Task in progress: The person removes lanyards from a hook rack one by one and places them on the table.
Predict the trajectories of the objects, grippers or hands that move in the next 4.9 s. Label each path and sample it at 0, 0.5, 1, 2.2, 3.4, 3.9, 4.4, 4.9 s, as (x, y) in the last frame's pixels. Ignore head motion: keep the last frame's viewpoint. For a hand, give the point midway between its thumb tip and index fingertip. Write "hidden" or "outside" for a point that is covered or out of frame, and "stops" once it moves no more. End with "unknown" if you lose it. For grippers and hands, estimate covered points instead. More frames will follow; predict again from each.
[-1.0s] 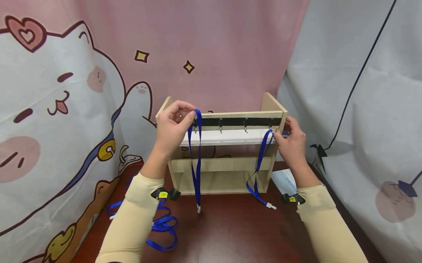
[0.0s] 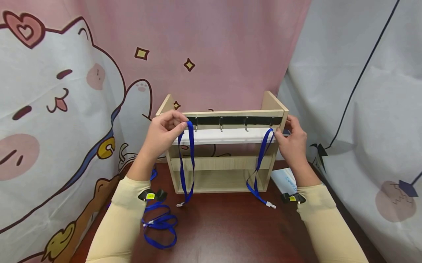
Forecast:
blue lanyard with white clip: (193, 162) (198, 173) (205, 191) (196, 206) (198, 210) (190, 204) stops
left hand: (191, 123) (195, 139) (199, 161) (200, 184) (211, 200) (212, 199) (227, 174) (261, 145)

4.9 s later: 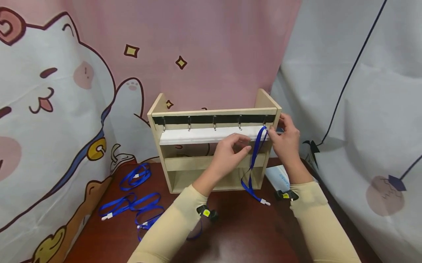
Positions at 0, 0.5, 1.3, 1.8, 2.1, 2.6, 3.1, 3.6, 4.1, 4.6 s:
blue lanyard with white clip: (252, 164) (251, 168) (253, 176) (258, 175) (261, 172) (257, 167) (246, 169) (225, 166) (222, 169) (227, 182)
left hand: (255, 144) (269, 131) (271, 130) (273, 130) (275, 129) (273, 127) (255, 125) (233, 125) (229, 132) (232, 148)

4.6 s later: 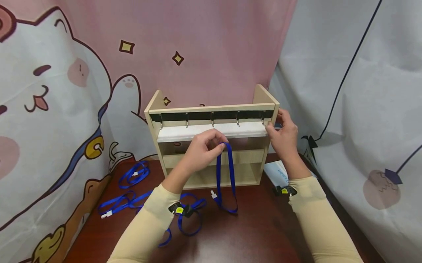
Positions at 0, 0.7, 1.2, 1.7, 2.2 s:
blue lanyard with white clip: (226, 179) (232, 198) (229, 204) stops
left hand: (230, 145) (232, 168) (231, 177) (233, 184) (238, 193)

